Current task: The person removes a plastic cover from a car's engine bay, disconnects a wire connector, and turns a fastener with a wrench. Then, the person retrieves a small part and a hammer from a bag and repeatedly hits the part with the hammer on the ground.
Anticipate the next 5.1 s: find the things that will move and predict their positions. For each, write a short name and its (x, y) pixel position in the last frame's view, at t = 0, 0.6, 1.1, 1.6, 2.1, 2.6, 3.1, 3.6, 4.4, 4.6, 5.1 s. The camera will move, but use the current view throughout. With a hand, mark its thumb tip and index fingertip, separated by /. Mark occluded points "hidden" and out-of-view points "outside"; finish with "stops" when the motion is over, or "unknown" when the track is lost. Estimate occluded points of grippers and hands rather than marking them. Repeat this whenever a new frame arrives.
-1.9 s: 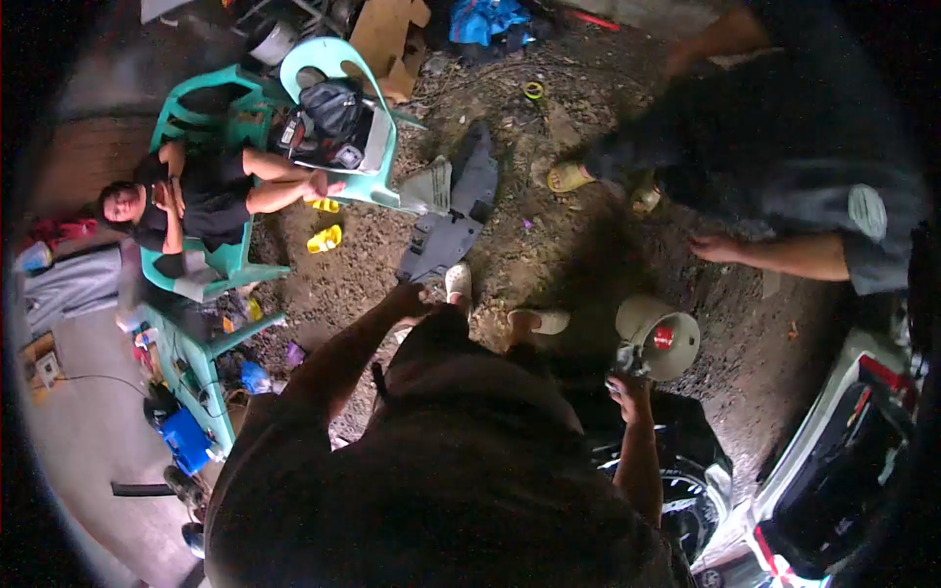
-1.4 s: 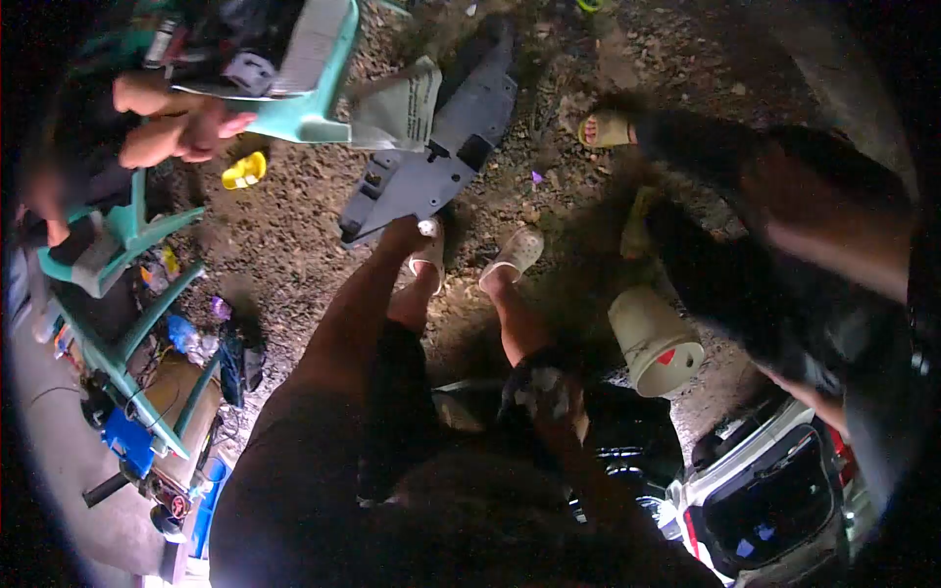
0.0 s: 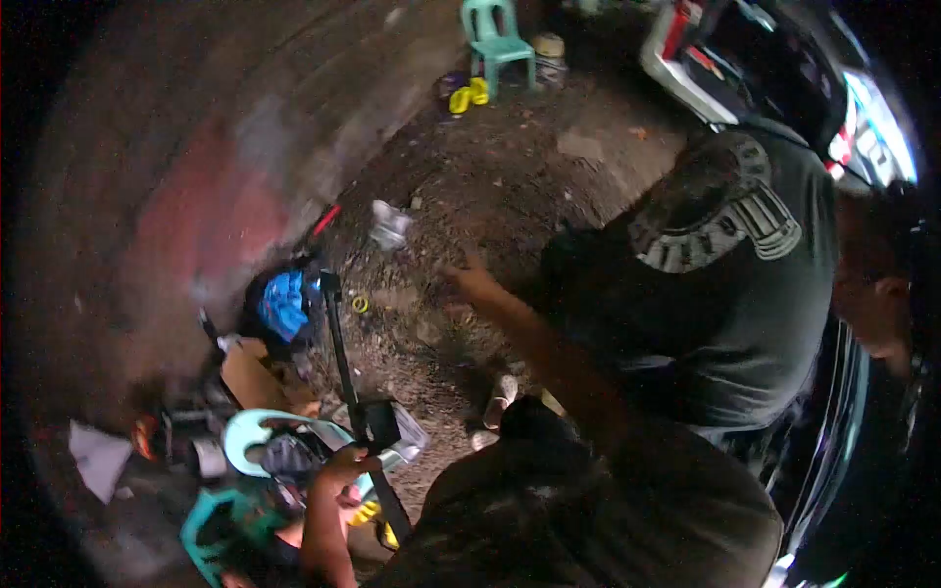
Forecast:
black plastic radiator cover: (357, 412) (430, 278) (561, 162) (678, 127) (745, 169) (772, 240) (772, 241) (750, 164) (723, 141) (722, 143) (726, 150)
left hand: (383, 463)/(381, 451) (402, 349)/(388, 300) (477, 179)/(513, 146) (624, 113)/(663, 115) (705, 126)/(736, 146) (740, 195)/(763, 215) (771, 180)/(783, 195) (736, 113)/(757, 119) (702, 97)/(725, 107) (698, 99)/(721, 106) (700, 114)/(720, 115)
right hand: (440, 290)/(467, 268) (482, 240)/(493, 200) (576, 224)/(609, 208) (675, 230)/(702, 250) (694, 281)/(683, 301) (723, 286)/(715, 305) (746, 384)/(747, 392) (746, 397)/(745, 399) (745, 402)/(746, 405) (746, 405)/(747, 407) (741, 389)/(741, 393)

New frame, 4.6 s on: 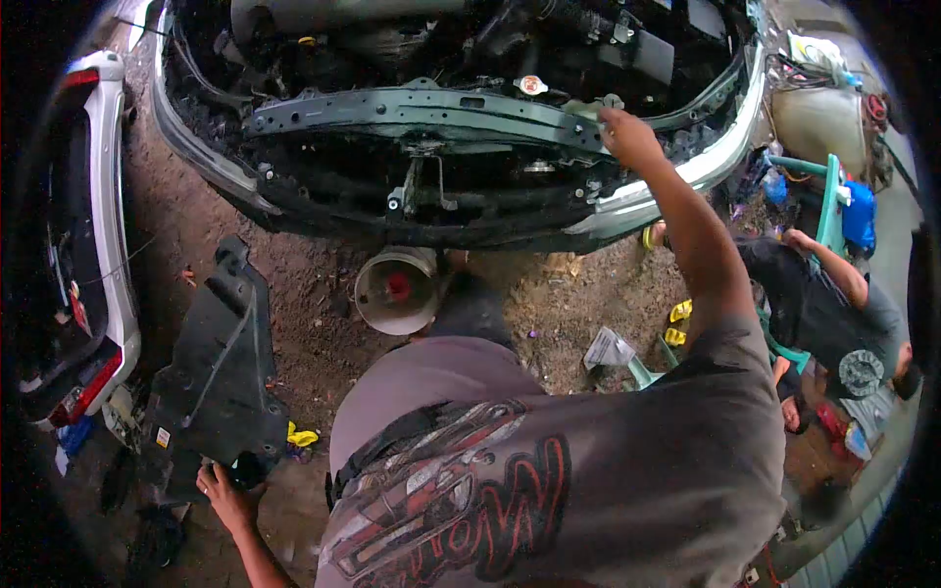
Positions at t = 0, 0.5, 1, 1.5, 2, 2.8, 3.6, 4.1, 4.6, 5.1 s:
black plastic radiator cover: (218, 385) (227, 392) (235, 395) (226, 411) (210, 392) (226, 408) (202, 408) (138, 276) outside outside
left hand: (252, 491)/(215, 466) (275, 490)/(230, 466) (283, 493)/(242, 474) (281, 497)/(238, 475) (274, 492)/(227, 468) (298, 498)/(247, 472) (286, 488)/(239, 475) (232, 396)/(179, 365) (203, 136)/(187, 74) (268, 69)/(263, 6)
right hand: (604, 132)/(603, 121) (572, 137)/(574, 132) (576, 131)/(579, 128) (603, 140)/(610, 140) (588, 130)/(588, 126) (595, 134)/(597, 134) (584, 128)/(590, 129) (584, 124)/(589, 121) (594, 139)/(598, 142) (560, 165)/(557, 168)

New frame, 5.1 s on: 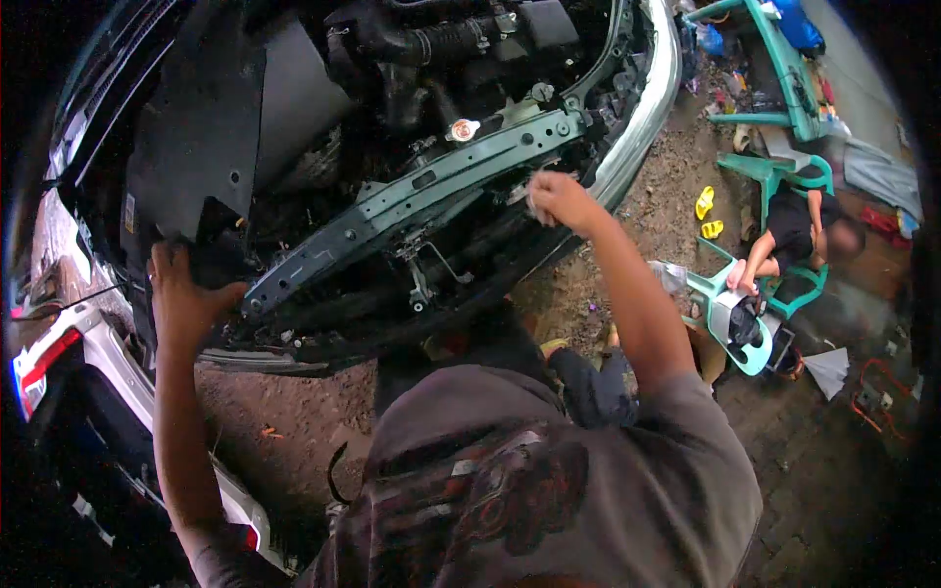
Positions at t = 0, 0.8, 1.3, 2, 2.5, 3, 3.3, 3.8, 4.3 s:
black plastic radiator cover: (198, 140) (250, 114) (275, 139) (277, 149) (281, 162) stops
left hand: (231, 292)/(178, 245) (292, 199)/(244, 160) (289, 217)/(247, 174) (265, 224)/(260, 192) (282, 234)/(270, 206) (343, 249)/(341, 248) (349, 241)/(346, 237) stops
right hand: (535, 192)/(534, 196) (618, 312)/(619, 315) (618, 268)/(619, 271) (614, 260)/(610, 254) (604, 256)/(601, 251) (602, 263)/(599, 261) (601, 268)/(598, 265) (599, 285)/(594, 281) (594, 291)/(590, 288)

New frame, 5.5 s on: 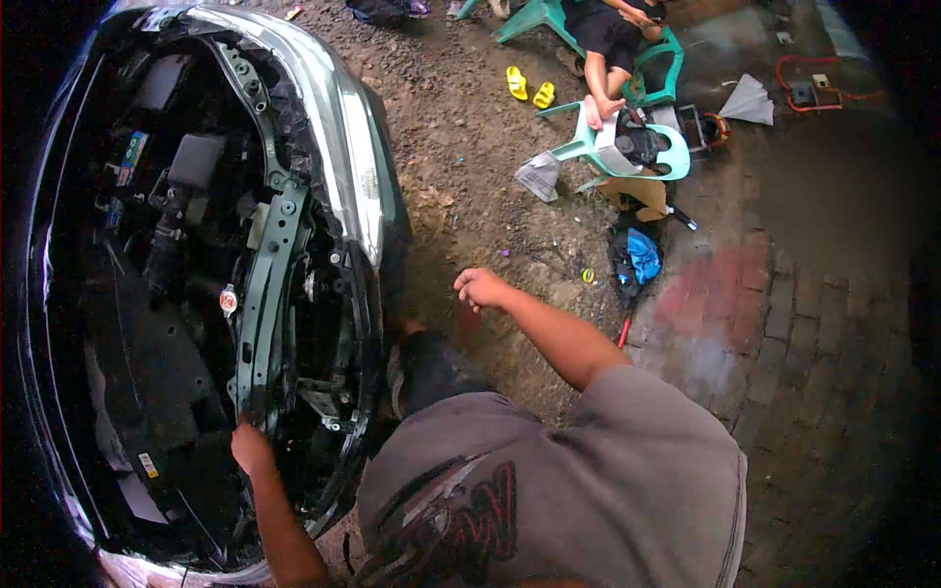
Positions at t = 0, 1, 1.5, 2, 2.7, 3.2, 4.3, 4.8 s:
small silver bolt: hidden hidden hidden hidden hidden (252, 430) (298, 465) hidden
left hand: (250, 428)/(248, 423) (257, 430)/(249, 434) (257, 424)/(262, 429) (252, 426)/(255, 426) (252, 428)/(256, 430) (249, 449)/(255, 456) (297, 484)/(299, 483) (299, 487)/(298, 487)
right hand: (465, 291)/(456, 289) (448, 288)/(442, 283) (457, 287)/(451, 283) (447, 285)/(440, 281) (445, 287)/(438, 283) (455, 285)/(448, 280) (465, 284)/(480, 274) (444, 298)/(456, 286)

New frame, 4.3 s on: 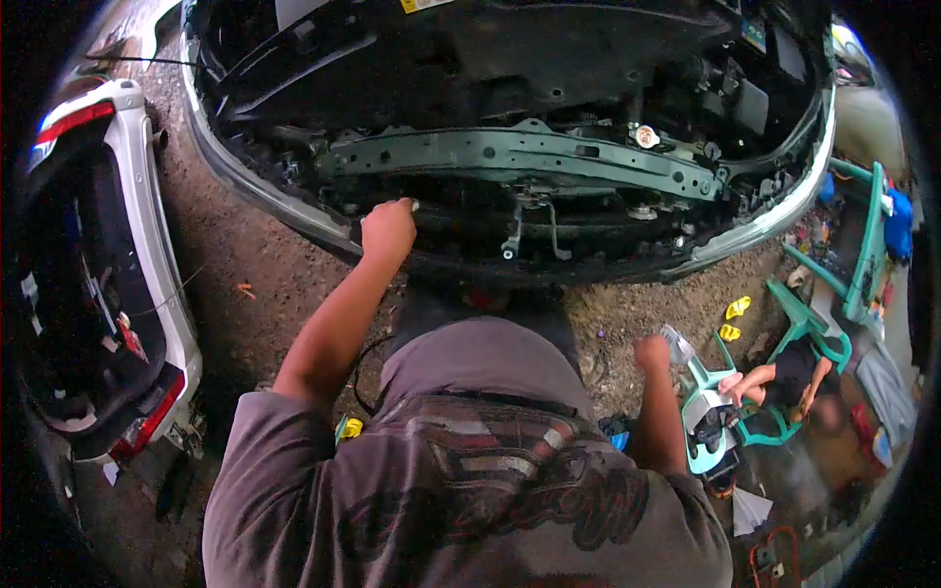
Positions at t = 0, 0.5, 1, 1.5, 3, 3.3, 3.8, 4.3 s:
black plastic radiator cover: (470, 51) (470, 51) (472, 37) (490, 75) hidden (226, 365) (234, 362) (258, 366)
small silver bolt: (413, 204) hidden hidden hidden (349, 208) stops
left hand: (405, 215)/(404, 216) (395, 215)/(393, 214) (414, 25)/outside (440, 78)/(410, 10) unknown
right hand: (636, 341)/(644, 351) (627, 329)/(635, 335) (611, 267)/(618, 255) (624, 243)/(629, 222) unknown

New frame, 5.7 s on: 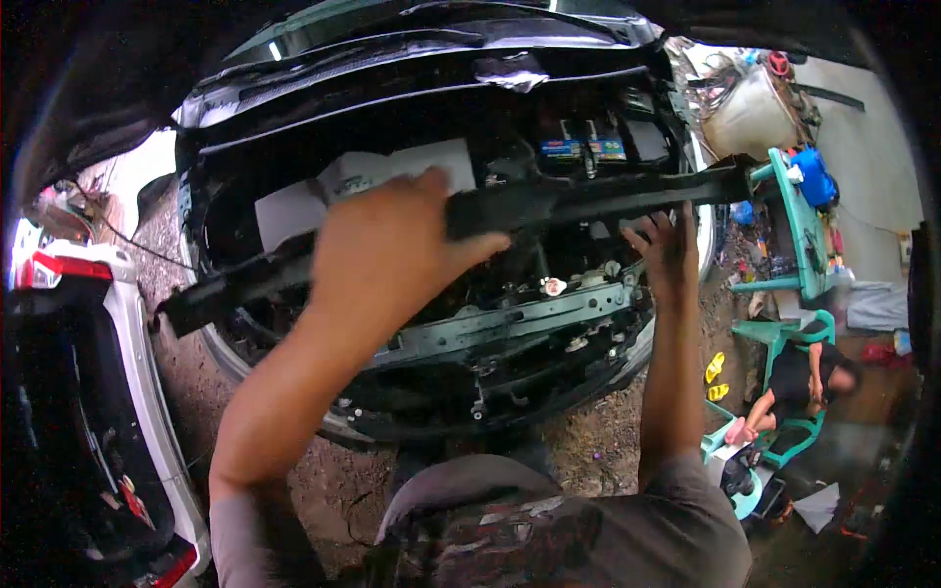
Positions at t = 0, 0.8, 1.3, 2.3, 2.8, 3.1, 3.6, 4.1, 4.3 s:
black plastic radiator cover: (463, 220) (558, 153) (544, 177) (524, 199) stops
left hand: (490, 247)/(427, 195) (563, 113)/(549, 83) (292, 164)/(284, 164) (365, 332)/(368, 332) (356, 327)/(366, 322) (320, 333)/(336, 324) (322, 334)/(332, 334) stops
right hand: (682, 211)/(666, 198) (573, 174)/(607, 149) (560, 185)/(590, 161) (407, 313)/(411, 309) (391, 323)/(385, 320) (385, 305)/(384, 306) (395, 311)/(392, 305) (390, 315)/(391, 311) (385, 318)/(390, 318)

